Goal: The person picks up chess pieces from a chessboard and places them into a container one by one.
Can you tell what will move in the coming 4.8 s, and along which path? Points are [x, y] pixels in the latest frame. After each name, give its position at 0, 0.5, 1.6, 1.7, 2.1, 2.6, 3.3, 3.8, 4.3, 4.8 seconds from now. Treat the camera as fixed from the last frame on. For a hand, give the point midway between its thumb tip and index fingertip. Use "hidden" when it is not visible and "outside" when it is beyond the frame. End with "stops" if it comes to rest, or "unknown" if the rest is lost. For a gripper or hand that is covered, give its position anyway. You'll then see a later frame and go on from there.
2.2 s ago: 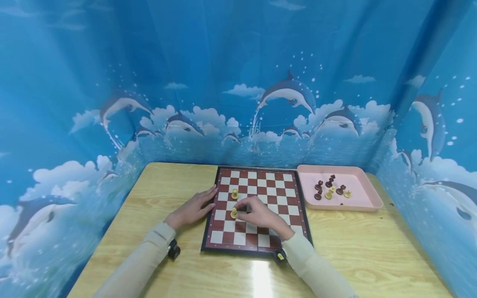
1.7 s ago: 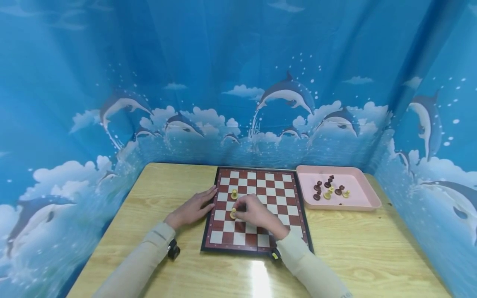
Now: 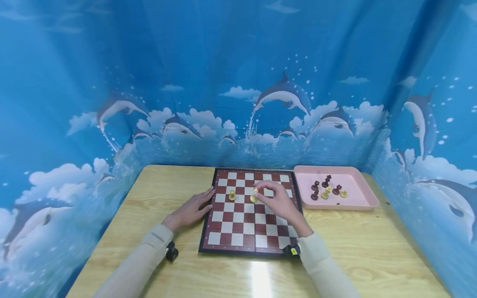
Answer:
pale yellow chess piece: [254, 196] [270, 192] [313, 196] [316, 196] [333, 195] [341, 191] [336, 191] [335, 195] stops
right hand: [254, 192] [269, 188] [313, 193] [316, 193] [334, 193] [343, 188] [339, 187] [338, 188] [336, 185] [309, 181]

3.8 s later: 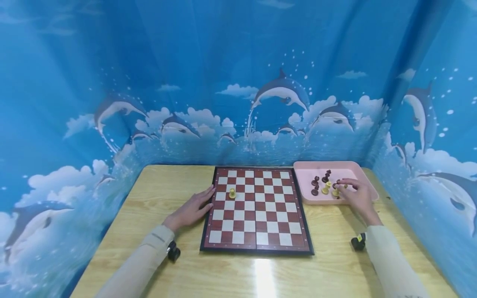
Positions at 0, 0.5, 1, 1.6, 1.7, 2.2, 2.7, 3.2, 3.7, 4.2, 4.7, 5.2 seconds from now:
pale yellow chess piece: [232, 194] [232, 194] [232, 194] [232, 194] [232, 194] [232, 194] [232, 192] [232, 193] [230, 185] [243, 186] [264, 185] [284, 186]
right hand: [338, 184] [336, 181] [309, 178] [251, 187] [245, 188] [232, 191] [229, 194] [229, 193] [229, 184] [241, 186] [263, 183] [284, 184]

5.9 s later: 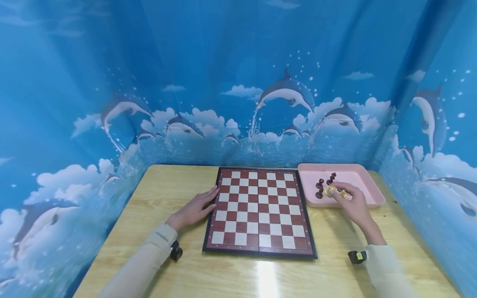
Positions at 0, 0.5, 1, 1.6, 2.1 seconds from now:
pale yellow chess piece: [329, 191] [347, 185] [354, 178] [350, 179] [350, 180]
right hand: [330, 189] [349, 183] [356, 176] [351, 177] [351, 177]

